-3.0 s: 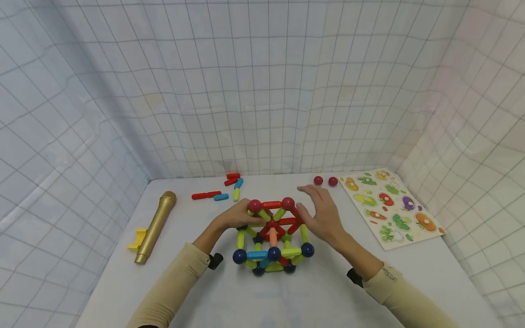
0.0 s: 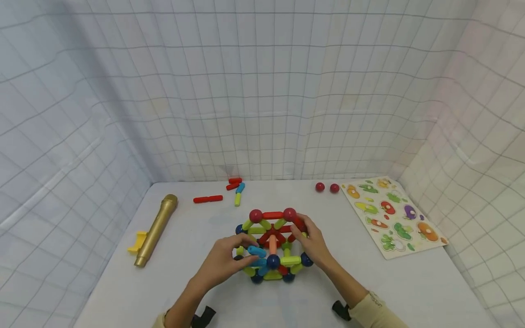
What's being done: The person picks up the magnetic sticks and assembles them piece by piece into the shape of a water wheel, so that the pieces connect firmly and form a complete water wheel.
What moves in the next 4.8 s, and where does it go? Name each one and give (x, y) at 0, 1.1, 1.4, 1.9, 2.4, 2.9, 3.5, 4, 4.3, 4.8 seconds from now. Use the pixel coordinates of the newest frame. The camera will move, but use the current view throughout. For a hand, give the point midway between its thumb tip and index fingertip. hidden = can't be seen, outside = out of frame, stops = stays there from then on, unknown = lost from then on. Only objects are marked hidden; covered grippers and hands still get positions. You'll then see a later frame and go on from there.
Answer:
blue magnetic stick: (240, 188) (240, 188) (245, 192) (244, 185) (253, 223) (276, 256) (281, 255) stops
left hand: (249, 251) (230, 201) (236, 195) (236, 190) (244, 217) (275, 255) stops
right hand: (283, 220) (284, 224) (284, 225) (284, 224) (285, 221) (286, 221) (305, 196) (324, 191) (324, 191) (319, 192)

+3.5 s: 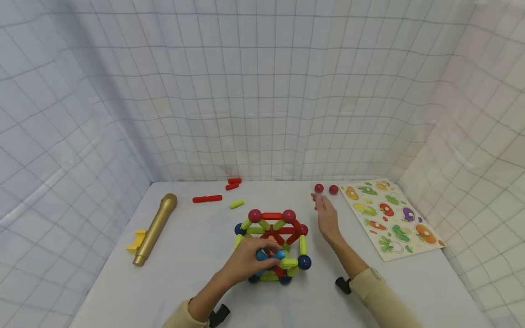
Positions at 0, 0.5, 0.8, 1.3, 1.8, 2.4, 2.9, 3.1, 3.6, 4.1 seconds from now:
red magnetic ball: (334, 190) (334, 190) (331, 190) (329, 190) (323, 192) (308, 211) (291, 250) stops
red magnetic ball: (319, 189) (319, 189) (319, 189) (319, 189) (319, 189) (319, 189) (319, 189) (319, 189) (319, 189) (285, 182)
left hand: (273, 255) (275, 255) (275, 255) (275, 256) (276, 256) (276, 254) (275, 254) (270, 254) (252, 255) (253, 257)
right hand: (304, 197) (323, 193) (323, 192) (318, 193) (313, 192) (297, 212) (279, 253) (279, 253) (293, 192) (287, 190)

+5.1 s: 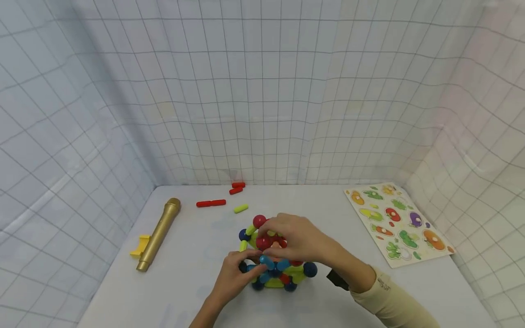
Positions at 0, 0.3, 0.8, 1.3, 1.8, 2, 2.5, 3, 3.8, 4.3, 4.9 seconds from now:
red magnetic stick: (218, 202) (218, 202) (218, 202) (218, 202) (218, 202) (221, 201) (216, 199) (233, 255) (246, 260) stops

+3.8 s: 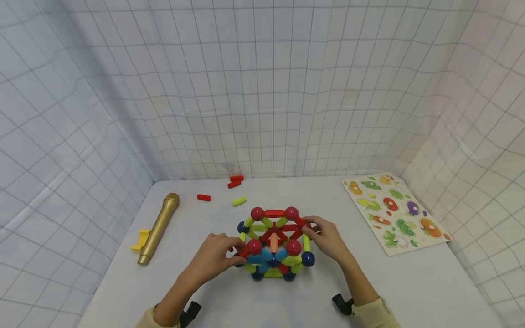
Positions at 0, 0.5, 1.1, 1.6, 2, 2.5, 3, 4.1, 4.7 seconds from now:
lime green magnetic stick: (239, 201) (239, 201) (240, 195) (269, 240) (277, 246) (273, 246) stops
red magnetic stick: (204, 198) (204, 198) (204, 198) (204, 198) (204, 198) (204, 198) hidden (285, 225) (305, 249)
left hand: (238, 255) (215, 203) (236, 195) (272, 238) (279, 242) (275, 244) unknown

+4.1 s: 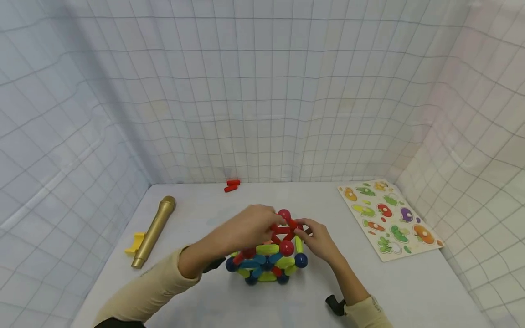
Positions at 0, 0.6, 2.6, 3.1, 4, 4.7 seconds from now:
red magnetic stick: (281, 230) (302, 253) (297, 259) stops
red magnetic stick: (231, 189) (231, 189) hidden (230, 190) (228, 209) (242, 232)
left hand: (271, 232) (296, 255) (235, 177) (223, 195) (224, 207) (233, 224)

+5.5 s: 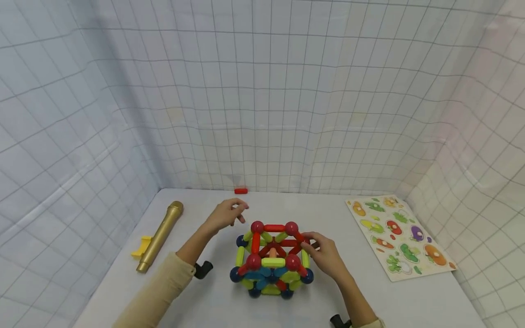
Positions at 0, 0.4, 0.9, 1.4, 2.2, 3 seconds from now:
red magnetic stick: (241, 190) (243, 194) (245, 198) (288, 232) (295, 248) (295, 244)
left hand: (240, 208) (240, 194) (237, 199) (280, 222) (292, 231) (249, 225)
right hand: (291, 241) (291, 239) (292, 240) (293, 239) (293, 240) (290, 226)

